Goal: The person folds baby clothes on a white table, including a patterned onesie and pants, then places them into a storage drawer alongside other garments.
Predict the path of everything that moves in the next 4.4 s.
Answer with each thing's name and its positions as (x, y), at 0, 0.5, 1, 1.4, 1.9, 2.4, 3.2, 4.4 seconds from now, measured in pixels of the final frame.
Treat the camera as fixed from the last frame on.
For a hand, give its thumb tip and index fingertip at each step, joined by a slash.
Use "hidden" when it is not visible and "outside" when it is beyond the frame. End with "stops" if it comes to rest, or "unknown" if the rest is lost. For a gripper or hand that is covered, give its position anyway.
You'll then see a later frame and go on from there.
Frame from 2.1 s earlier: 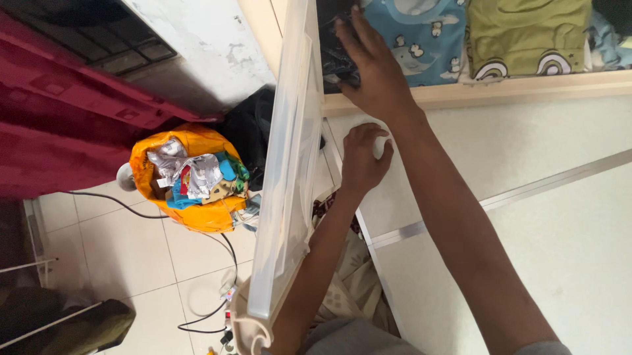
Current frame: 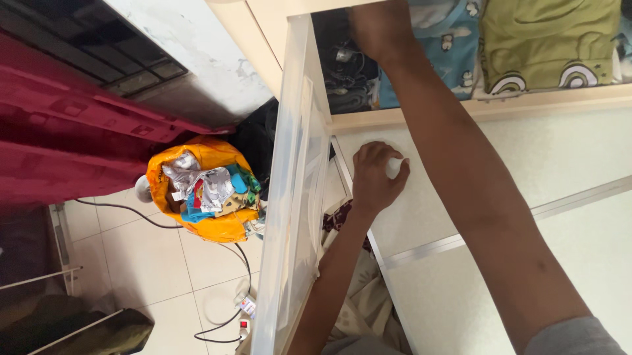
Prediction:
white patterned baby garment: hidden (337, 34) (339, 41) (347, 35) (338, 50) (342, 46) (351, 40) (351, 40)
translucent plastic cabinet door: (293, 192) (293, 192) (293, 192) (293, 192) (293, 192) (293, 192) (293, 192) (300, 181)
left hand: (407, 163)/(399, 158) (407, 162)/(400, 158) (409, 163)/(401, 158) (410, 162)/(402, 157) (409, 164)/(402, 156) (411, 169)/(405, 150) (398, 163)/(395, 157) (297, 281)/(225, 307)
right hand: (360, 17)/(359, 15) (355, 41)/(346, 22) (341, 31)/outside outside (330, 15)/outside (313, 50)/(304, 25) (463, 112)/(462, 95) outside

